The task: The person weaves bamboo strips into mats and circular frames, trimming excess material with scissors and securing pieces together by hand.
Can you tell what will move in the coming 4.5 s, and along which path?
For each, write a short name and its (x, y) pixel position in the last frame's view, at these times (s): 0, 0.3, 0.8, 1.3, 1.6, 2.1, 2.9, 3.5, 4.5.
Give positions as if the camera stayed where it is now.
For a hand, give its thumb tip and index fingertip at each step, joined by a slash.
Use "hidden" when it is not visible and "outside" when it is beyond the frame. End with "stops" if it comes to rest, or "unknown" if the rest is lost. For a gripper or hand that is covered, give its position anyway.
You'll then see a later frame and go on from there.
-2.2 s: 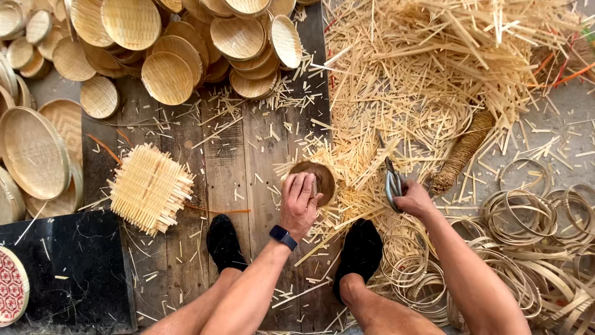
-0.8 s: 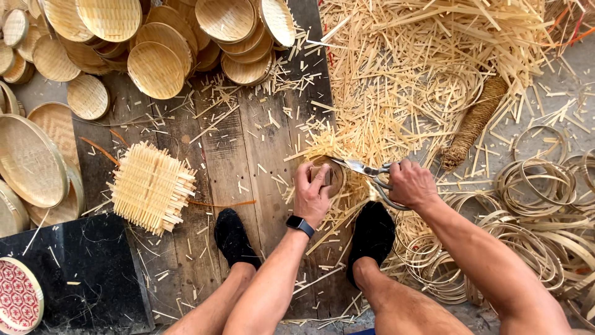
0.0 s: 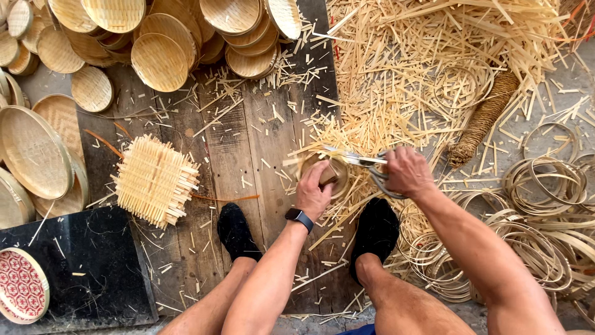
large metal scissors: (368, 162) (367, 162) (364, 161) (366, 163) (373, 163) (372, 165) (365, 166) (369, 169) (394, 146)
left hand: (330, 184)/(326, 162) (326, 187)/(331, 164) (341, 186)/(335, 163) (331, 185)/(324, 166) (326, 189)/(327, 165) (327, 185)/(315, 165) (321, 188)/(326, 172) (314, 192)/(329, 175) (336, 195)/(320, 170)
right hand: (389, 165)/(397, 160) (375, 172)/(393, 158) (374, 172)/(392, 157) (375, 175)/(394, 157) (397, 165)/(406, 162) (389, 171)/(404, 161) (387, 171)/(395, 164) (395, 172)/(401, 167) (409, 166)/(420, 156)

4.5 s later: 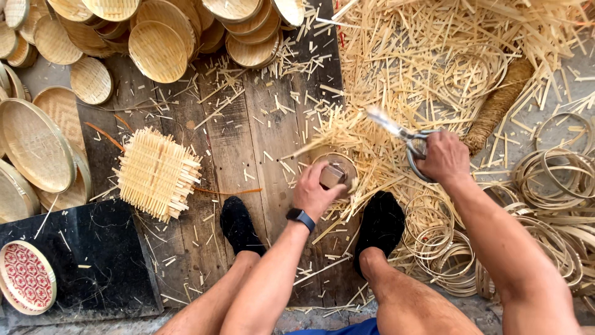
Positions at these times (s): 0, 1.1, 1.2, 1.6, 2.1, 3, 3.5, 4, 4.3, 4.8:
round wooden mold with block handle: (333, 175) (338, 182) (338, 180) (335, 178) (341, 178) (362, 186) (360, 187) (321, 179) (315, 175) (314, 172)
small round woven bamboo tray: (333, 176) (337, 183) (337, 182) (334, 179) (334, 168) (306, 170) (207, 63) (157, 50) stops
left hand: (344, 187)/(328, 162) (323, 166)/(320, 162) (317, 173)/(317, 171) (322, 182)/(326, 186) (325, 176)/(322, 168) (279, 156)/(292, 170) (170, 95)/(182, 85) (309, 167)/(313, 165) (237, 160)/(224, 149) (178, 184)/(172, 183)
right hand: (420, 157)/(433, 147) (358, 175)/(358, 178) (359, 182)/(359, 184) (354, 180)/(358, 185) (335, 189)/(352, 177) (377, 189)/(367, 191) (372, 186)/(366, 187) (346, 167)/(333, 168) (337, 171)/(334, 170) (353, 177)/(347, 180)

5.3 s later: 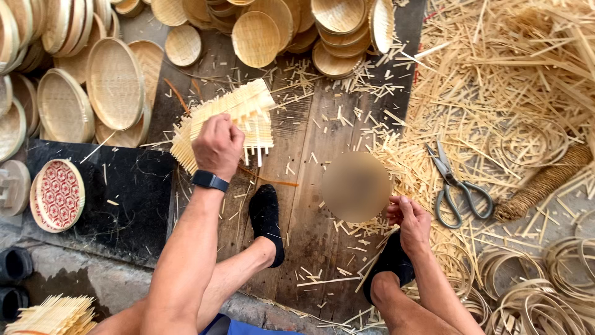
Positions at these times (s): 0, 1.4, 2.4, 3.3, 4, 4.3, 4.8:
woven bamboo mat: (232, 114) (361, 191) (368, 191) stops
thin bamboo ring: hidden hidden hidden (422, 267) (389, 270) (373, 204) (370, 205)
few square woven bamboo mats: (230, 126) (256, 140) stops
left hand: (228, 124)/(228, 127) (336, 188)/(330, 180) (321, 176)/(302, 162) (399, 191)/(403, 191) (360, 161)/(371, 211) (332, 154)/(337, 171) (349, 165)/(343, 183)
right hand: (404, 199)/(392, 200) (385, 200)/(392, 199) (544, 175)/(539, 163) (417, 235)/(418, 218) (372, 229)/(371, 211) (434, 179)/(408, 196) (409, 169)/(415, 197)

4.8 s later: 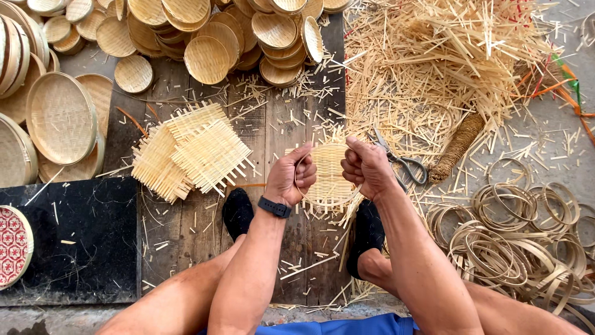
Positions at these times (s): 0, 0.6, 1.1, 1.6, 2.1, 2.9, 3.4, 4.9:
woven bamboo mat: (325, 175) (325, 175) (325, 175) (317, 173) (318, 176) (319, 171) (327, 172) (334, 183)
thin bamboo ring: (327, 172) (318, 175) (317, 177) (316, 175) (317, 179) (318, 177) (325, 178) (326, 192)
left hand: (304, 143)/(302, 160) (298, 172)/(294, 172) (296, 175)/(292, 172) (295, 176)/(292, 172) (297, 180)/(293, 175) (306, 161)/(304, 158) (322, 155)/(321, 156) (321, 213)/(335, 201)
right hand: (350, 136)/(359, 157) (339, 171)/(342, 167) (338, 173)/(341, 170) (337, 170)/(339, 168) (337, 172)/(340, 170) (332, 173)/(329, 189) (316, 196)/(315, 209) (391, 190)/(404, 174)

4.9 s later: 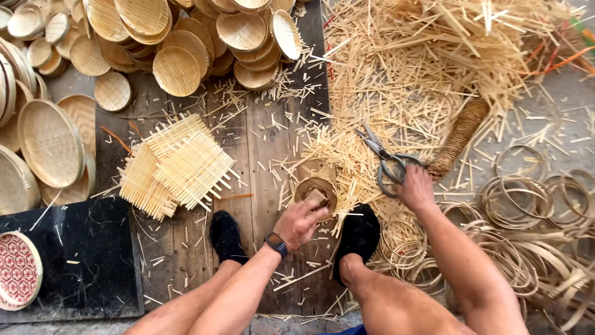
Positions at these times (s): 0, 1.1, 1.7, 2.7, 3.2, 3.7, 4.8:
large metal scissors: (385, 156) (355, 182) (348, 171) (345, 171) (346, 170) (346, 171) (351, 172)
round wooden mold with block handle: (315, 196) (306, 171) (309, 173) (304, 173) stops
woven bamboo mat: (317, 193) (309, 168) (310, 171) (304, 173) (308, 175) stops
thin bamboo ring: (315, 197) (307, 172) (309, 174) (304, 175) stops
left hand: (312, 220)/(325, 208) (321, 178)/(306, 159) (321, 182)/(304, 163) (318, 187)/(315, 168) (311, 191)/(311, 167) (301, 189)/(315, 167) (313, 189)/(309, 172)
right hand: (395, 186)/(410, 167) (365, 193)/(379, 192) (359, 180)/(376, 171) (360, 178)/(373, 174) (361, 179)/(376, 173) (366, 173)/(375, 171) (366, 178)/(378, 169)

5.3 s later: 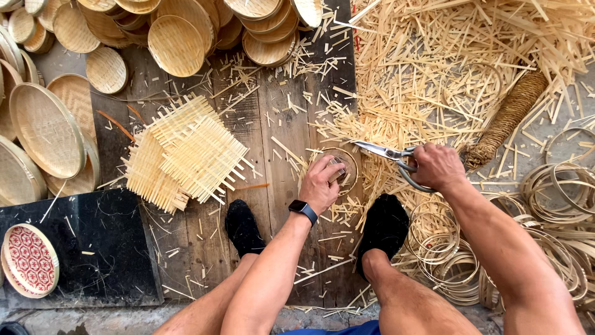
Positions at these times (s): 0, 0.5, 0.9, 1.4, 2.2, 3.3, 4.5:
large metal scissors: (394, 155) (405, 147) (412, 140) (412, 140) (389, 168) (411, 147) (416, 149)
left hand: (331, 182)/(342, 166) (333, 181)/(337, 161) (299, 158)/(295, 155) (301, 159)/(281, 159) (342, 182)/(341, 159) (336, 192)/(347, 166) (325, 183)/(330, 181)
right hand: (408, 163)/(421, 161) (411, 162)/(431, 159) (379, 171)/(391, 154) (354, 178)/(356, 179) (389, 183)/(413, 169) (411, 168)/(435, 162) (361, 182)/(361, 186)

